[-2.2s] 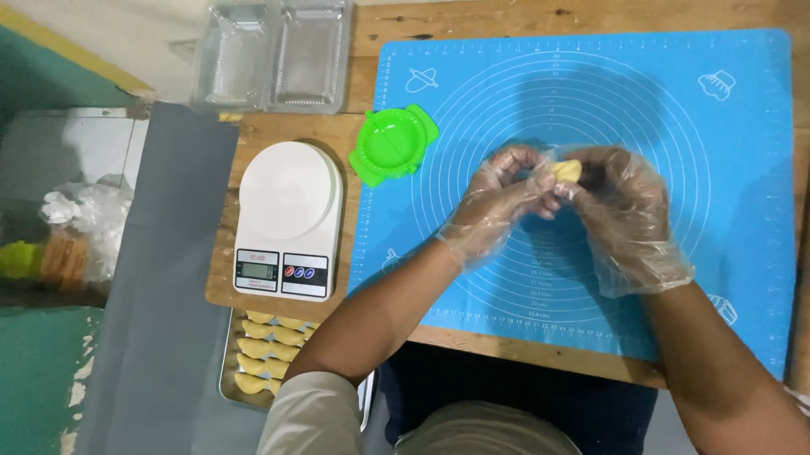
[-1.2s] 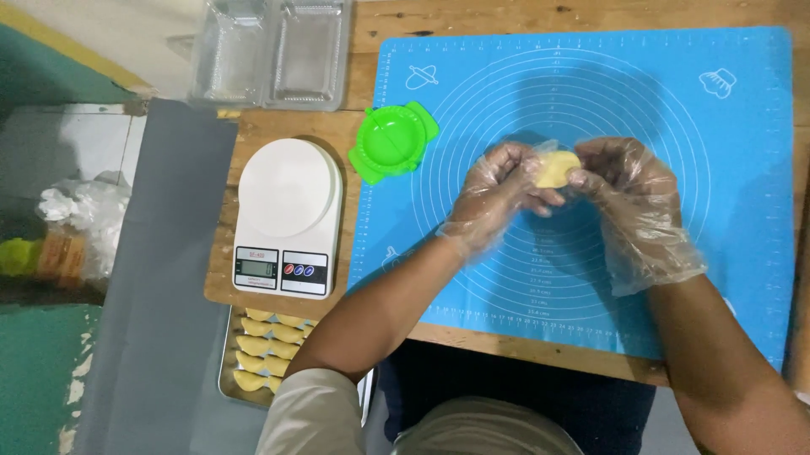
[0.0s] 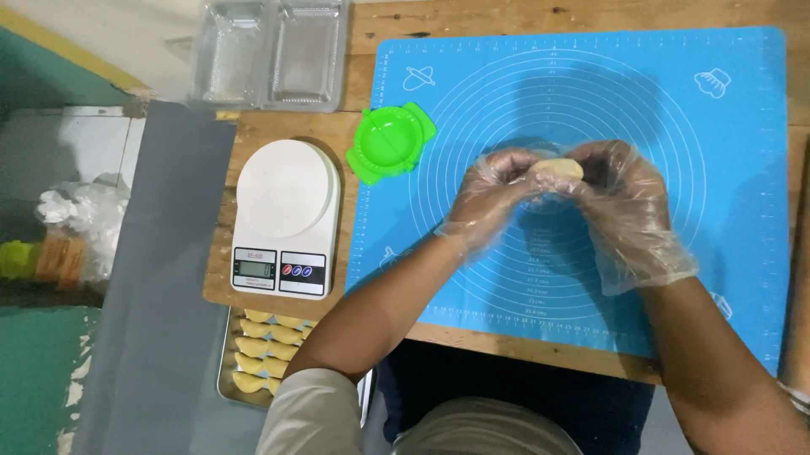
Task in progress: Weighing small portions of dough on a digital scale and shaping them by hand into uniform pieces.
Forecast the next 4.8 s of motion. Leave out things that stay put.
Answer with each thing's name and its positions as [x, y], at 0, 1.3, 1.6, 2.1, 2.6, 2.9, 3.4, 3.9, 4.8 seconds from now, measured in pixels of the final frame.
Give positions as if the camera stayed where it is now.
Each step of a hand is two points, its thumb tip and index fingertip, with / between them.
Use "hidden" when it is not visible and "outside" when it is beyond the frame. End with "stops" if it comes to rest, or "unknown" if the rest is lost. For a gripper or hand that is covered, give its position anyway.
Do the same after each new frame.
left hand: [551, 179]/[551, 165] [543, 179]/[546, 174] [552, 179]/[551, 194] [544, 174]/[548, 165] [557, 185]/[555, 185] [547, 178]/[551, 160] [542, 172]/[542, 168] [542, 173]/[543, 149] [548, 186]/[547, 171]
right hand: [558, 181]/[574, 157] [572, 175]/[579, 167] [566, 176]/[566, 172] [559, 181]/[571, 167] [580, 166]/[583, 168] [564, 183]/[576, 170] [562, 176]/[572, 166] [571, 170]/[587, 149] [575, 180]/[588, 185]

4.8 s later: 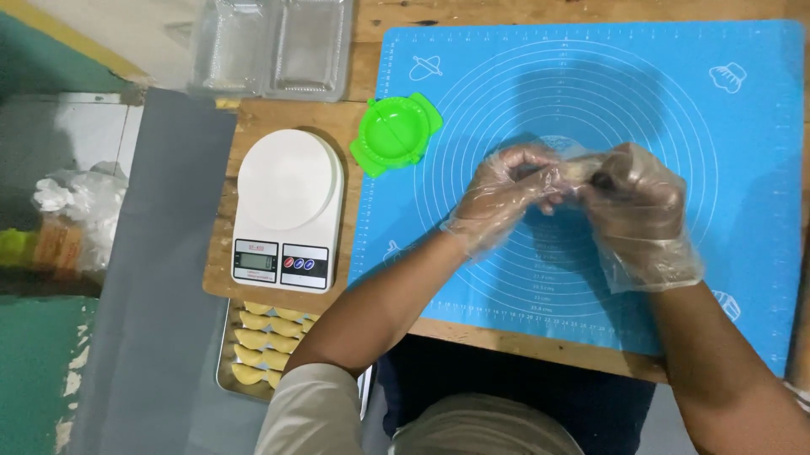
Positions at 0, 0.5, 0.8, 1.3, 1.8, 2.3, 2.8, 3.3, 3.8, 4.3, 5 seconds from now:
small yellow dough piece: [578, 171] [562, 174] [576, 168] [574, 173] [571, 175] [570, 176] [571, 174] [570, 174] [562, 165] [567, 165] [573, 180]
left hand: [559, 181]/[558, 167] [554, 163]/[555, 159] [566, 178]/[569, 159] [560, 173]/[555, 163] [554, 169]/[568, 158] [558, 174]/[562, 160] [557, 175]/[559, 166] [555, 172]/[555, 163] [548, 165]/[552, 161] [552, 166]/[555, 148] [554, 174]/[552, 170]
right hand: [585, 176]/[599, 181] [553, 178]/[572, 142] [586, 162]/[590, 168] [576, 178]/[575, 176] [576, 172]/[588, 165] [592, 168]/[588, 173] [586, 165]/[584, 172] [587, 165]/[585, 165] [557, 175]/[578, 138] [554, 195]/[579, 137] [577, 170]/[583, 169]

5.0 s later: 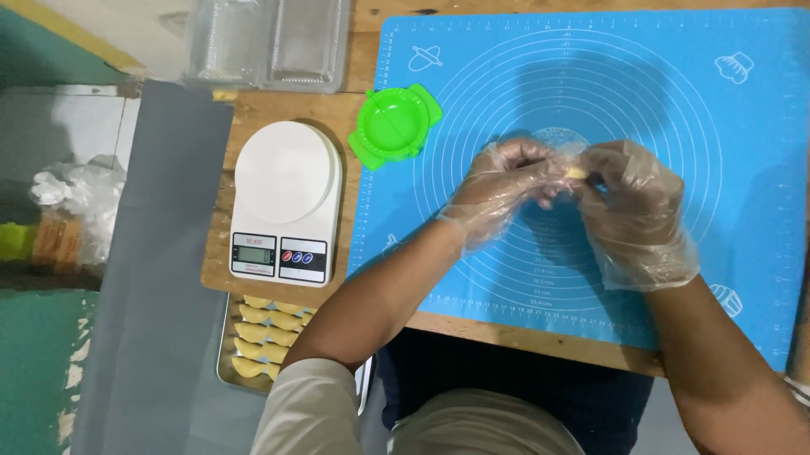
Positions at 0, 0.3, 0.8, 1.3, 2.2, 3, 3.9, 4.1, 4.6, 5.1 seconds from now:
small yellow dough piece: [575, 172] [569, 155] [579, 162] [578, 159] [571, 165] [571, 166] [569, 171] [570, 162] [572, 163] [566, 164]
left hand: [556, 166]/[554, 162] [562, 168]/[563, 146] [561, 165]/[575, 149] [556, 166]/[565, 147] [555, 162]/[551, 154] [557, 162]/[557, 143] [555, 166]/[565, 159] [554, 160]/[561, 156] [553, 158]/[564, 146] [552, 161]/[550, 147]
right hand: [579, 162]/[585, 161] [600, 158]/[585, 139] [586, 161]/[592, 151] [591, 155]/[587, 151] [571, 167]/[581, 142] [586, 161]/[580, 144] [584, 162]/[585, 158] [581, 153]/[587, 149] [565, 176]/[566, 154] [566, 194]/[575, 144]

